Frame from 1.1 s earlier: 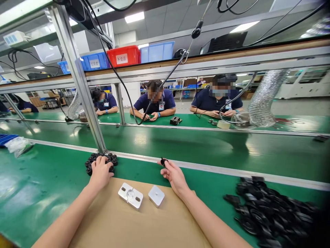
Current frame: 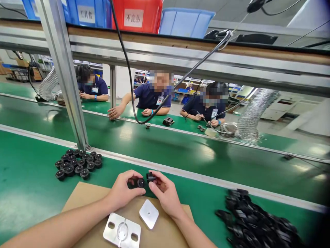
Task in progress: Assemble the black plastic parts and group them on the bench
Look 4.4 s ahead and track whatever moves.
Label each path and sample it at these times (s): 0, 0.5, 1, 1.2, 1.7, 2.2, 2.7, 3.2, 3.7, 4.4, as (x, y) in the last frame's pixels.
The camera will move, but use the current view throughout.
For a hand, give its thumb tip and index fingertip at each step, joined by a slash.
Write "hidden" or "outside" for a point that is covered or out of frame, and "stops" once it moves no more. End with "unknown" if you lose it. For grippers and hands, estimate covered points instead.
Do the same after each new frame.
left hand: (144, 191)/(144, 181) (142, 186)/(147, 174) (142, 186)/(148, 175) (142, 185)/(148, 174) (141, 186)/(146, 175) (141, 186)/(146, 175) (141, 186)/(146, 176) (141, 186)/(146, 176) (141, 187)/(145, 177) (141, 184)/(144, 174)
right hand: (150, 182)/(149, 172) (146, 185)/(146, 176) (145, 186)/(144, 177) (145, 186)/(144, 177) (145, 185)/(144, 178) (146, 186)/(143, 177) (146, 186)/(145, 178) (144, 185)/(145, 183) (146, 185)/(144, 179) (148, 183)/(146, 175)

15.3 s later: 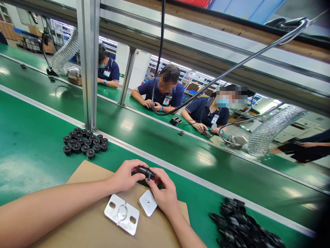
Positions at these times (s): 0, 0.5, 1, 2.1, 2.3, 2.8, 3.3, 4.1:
left hand: (144, 176)/(149, 169) (145, 177)/(150, 170) (144, 176)/(150, 169) (145, 176)/(149, 168) (146, 179)/(150, 171) (146, 180)/(151, 172) (145, 170)/(148, 158) (140, 173)/(148, 161)
right hand: (149, 178)/(148, 170) (149, 178)/(149, 170) (149, 177)/(149, 170) (151, 177)/(150, 170) (151, 174)/(150, 179) (151, 174)/(148, 172) (153, 174)/(151, 168) (154, 172)/(152, 166)

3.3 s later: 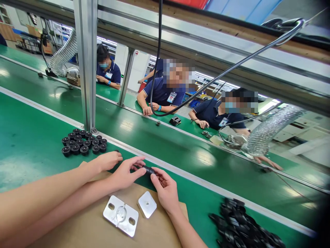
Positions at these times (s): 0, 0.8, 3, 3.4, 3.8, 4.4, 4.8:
round black plastic insert: (145, 169) (146, 170) hidden hidden (137, 172) (143, 173) (144, 173)
black plastic housing with tab: hidden hidden hidden hidden (174, 172) (153, 176) (154, 175)
left hand: (144, 171)/(147, 159) (139, 174)/(148, 162) (130, 163)/(138, 158) (121, 160)/(124, 160) (140, 181)/(140, 173) (147, 179)/(148, 168) (147, 181)/(148, 170)
right hand: (152, 174)/(151, 169) (153, 173)/(152, 167) (223, 216)/(219, 204) (204, 207)/(195, 192) (170, 177)/(170, 167) (150, 181)/(155, 171) (155, 180)/(153, 170)

